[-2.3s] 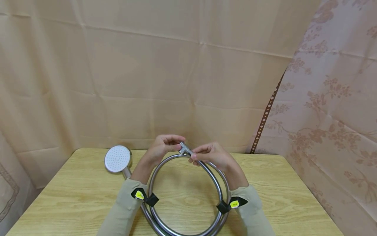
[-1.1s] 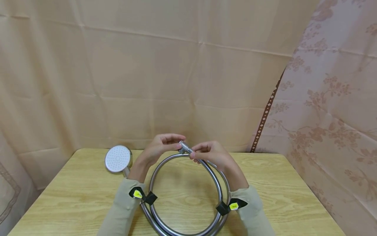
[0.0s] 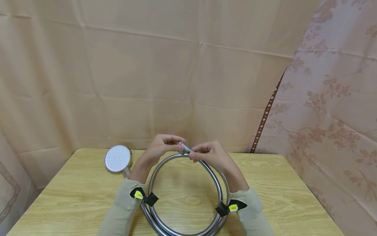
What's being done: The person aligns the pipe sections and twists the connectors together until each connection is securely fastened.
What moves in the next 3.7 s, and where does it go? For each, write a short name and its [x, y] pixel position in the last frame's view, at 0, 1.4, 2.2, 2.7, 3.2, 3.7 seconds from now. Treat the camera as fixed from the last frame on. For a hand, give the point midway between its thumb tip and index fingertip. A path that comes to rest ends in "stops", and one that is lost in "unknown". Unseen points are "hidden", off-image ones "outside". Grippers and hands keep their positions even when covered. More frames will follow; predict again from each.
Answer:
left hand: [185, 145] [185, 145] [181, 142] [180, 141] [178, 139] unknown
right hand: [190, 155] [191, 155] [196, 158] [200, 166] [203, 167] unknown

